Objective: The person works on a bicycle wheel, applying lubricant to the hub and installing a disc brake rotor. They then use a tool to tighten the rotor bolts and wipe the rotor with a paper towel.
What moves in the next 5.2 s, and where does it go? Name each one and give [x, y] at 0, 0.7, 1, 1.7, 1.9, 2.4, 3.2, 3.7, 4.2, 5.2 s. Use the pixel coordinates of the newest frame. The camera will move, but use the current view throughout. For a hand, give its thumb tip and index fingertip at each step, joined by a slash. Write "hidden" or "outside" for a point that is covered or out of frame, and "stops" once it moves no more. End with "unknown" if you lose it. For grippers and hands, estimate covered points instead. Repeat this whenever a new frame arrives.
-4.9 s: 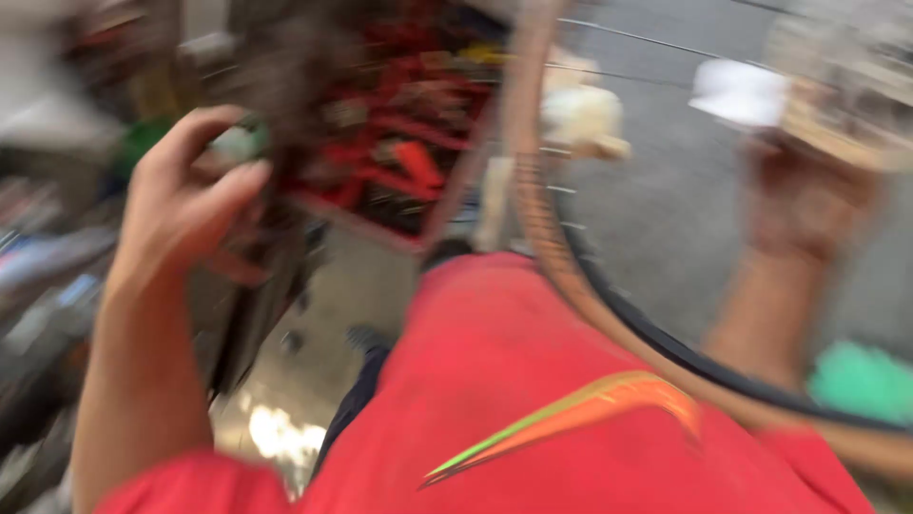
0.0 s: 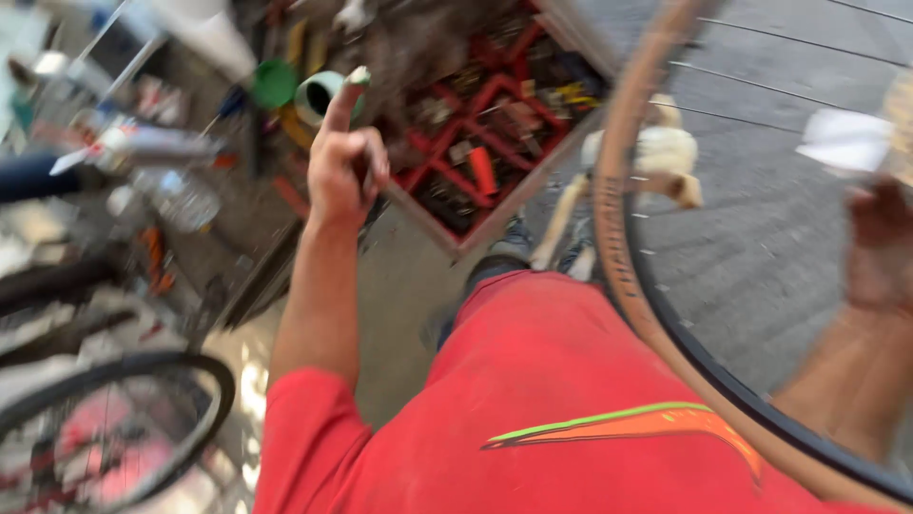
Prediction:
bicycle wheel with tan-wall tire and disc rotor: [902, 143] outside outside outside outside outside outside outside outside outside
left hand: [361, 138]/[364, 77] outside outside outside outside outside outside [883, 157]/outside outside outside

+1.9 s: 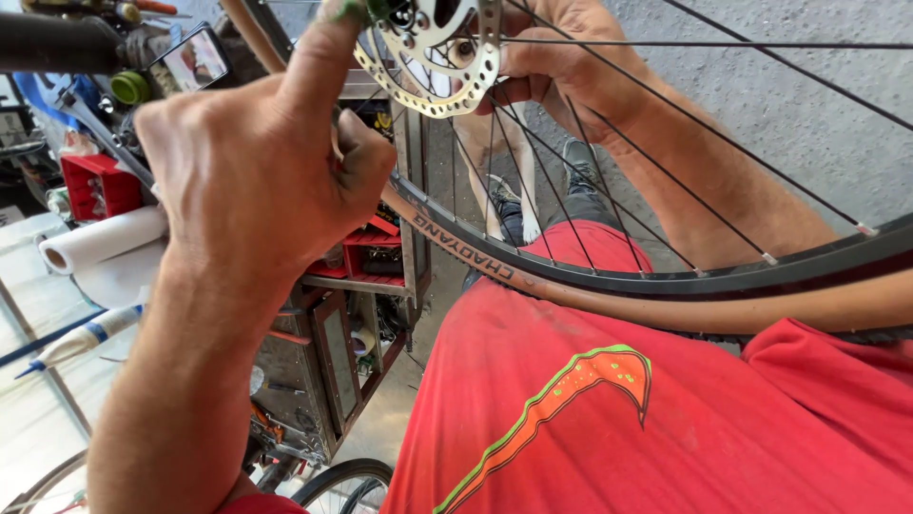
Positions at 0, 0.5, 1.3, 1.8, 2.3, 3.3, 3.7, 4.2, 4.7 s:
bicycle wheel with tan-wall tire and disc rotor: [449, 20] [444, 21] [440, 17] [450, 17] [436, 12] [433, 10] [432, 3] [424, 3] outside
left hand: [328, 130]/outside [362, 127]/[379, 2] [350, 109]/outside [357, 126]/[392, 8] [362, 156]/[373, 37] [313, 121]/[333, 2] [321, 122]/outside [321, 99]/[332, 10] [328, 176]/[322, 111]
right hand: [498, 64]/outside [494, 68]/[464, 15] [491, 59]/outside [490, 63]/[462, 7] [485, 58]/[464, 4] [483, 58]/[461, 7] [485, 57]/outside [483, 58]/outside [521, 32]/outside

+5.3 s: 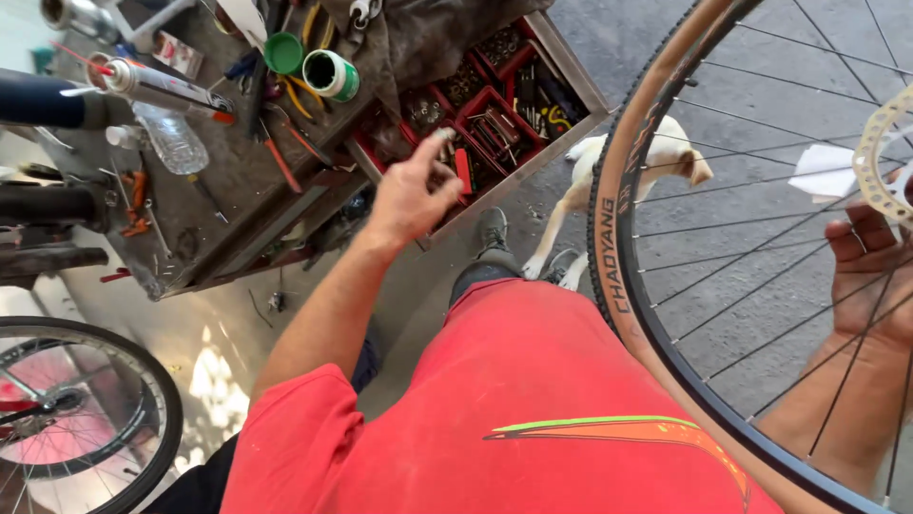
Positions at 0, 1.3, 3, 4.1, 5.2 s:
bicycle wheel with tan-wall tire and disc rotor: [892, 178] [768, 91] [674, 129] [679, 112] [676, 122]
right hand: outside/[909, 193] [744, 140]/[758, 108] [693, 140]/[702, 129] [680, 148]/[722, 112] [678, 157]/[727, 136]

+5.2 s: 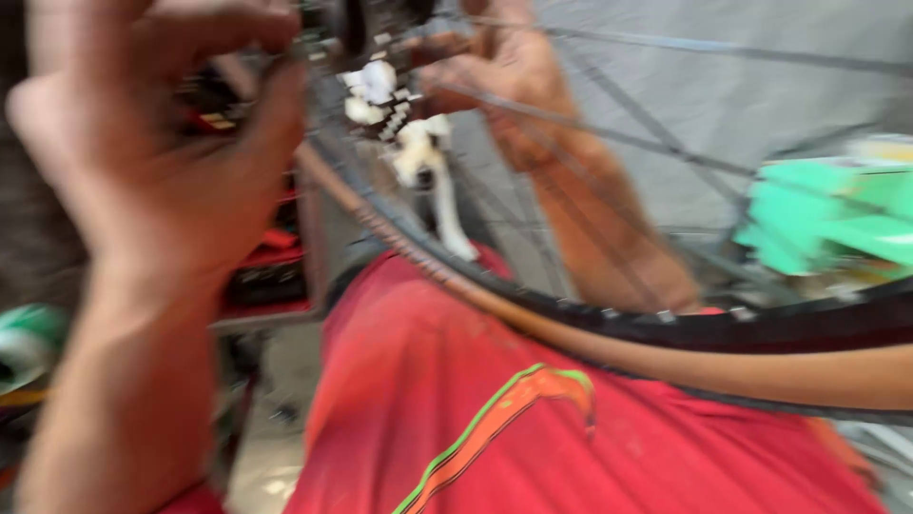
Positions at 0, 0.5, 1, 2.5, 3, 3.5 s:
bicycle wheel with tan-wall tire and disc rotor: [385, 36] [397, 36] [383, 13] hidden hidden outside
left hand: [295, 53]/[210, 9] [297, 18]/[236, 13] [305, 41]/[259, 12] [143, 207]/[121, 186] outside outside

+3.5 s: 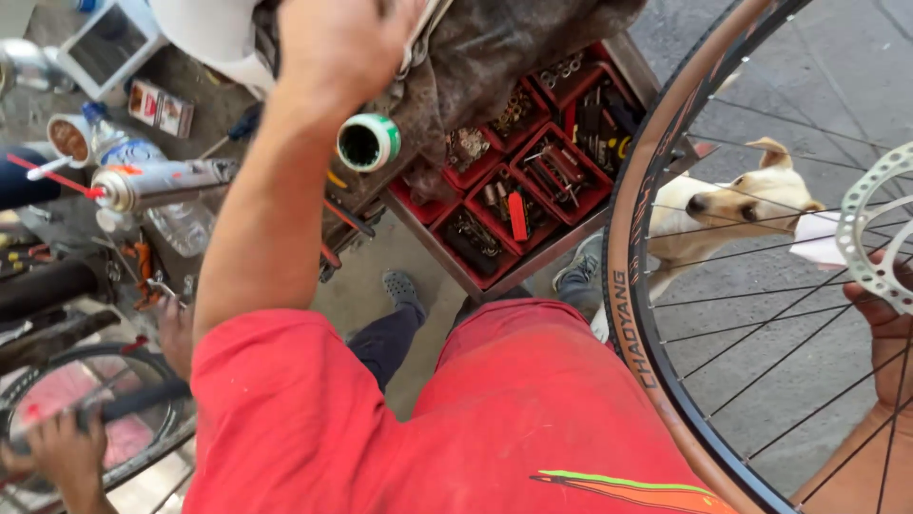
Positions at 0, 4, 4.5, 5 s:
bicycle wheel with tan-wall tire and disc rotor: [885, 236] outside outside outside

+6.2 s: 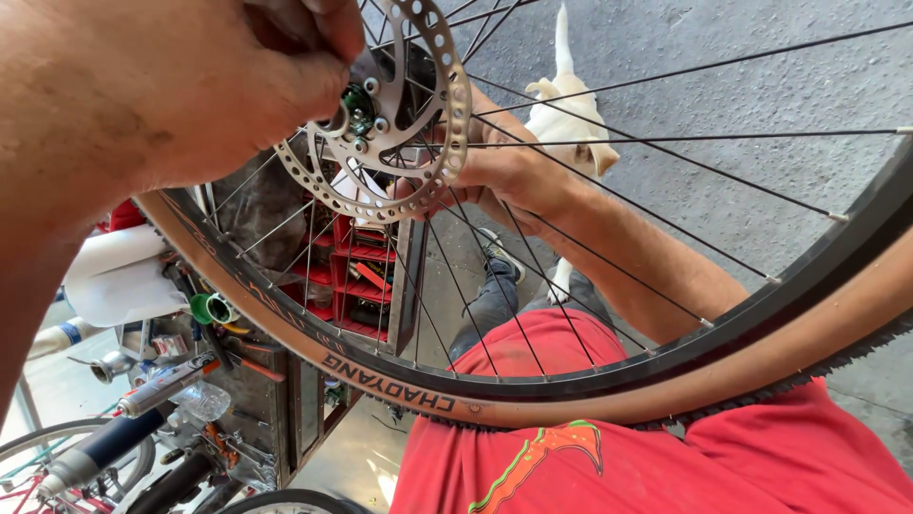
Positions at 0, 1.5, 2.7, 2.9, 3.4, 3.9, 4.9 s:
bicycle wheel with tan-wall tire and disc rotor: [388, 100] [362, 89] [329, 86] [328, 89] [316, 83] [357, 112] [413, 272]
small metal axle nut: [337, 103] [312, 105] [275, 115] [277, 120] [244, 106] hidden hidden
left hand: [313, 75]/[320, 84] [335, 232]/[334, 115] [295, 140]/[253, 97] [298, 148]/[250, 126] [275, 128]/[234, 79] [299, 126]/[299, 139] [349, 289]/[340, 274]
right hand: [432, 176]/[406, 112] [425, 166]/[391, 88] [404, 173]/[357, 91] [395, 170]/[360, 96] [406, 157]/[351, 53] [419, 187]/[373, 128] [415, 300]/[401, 283]

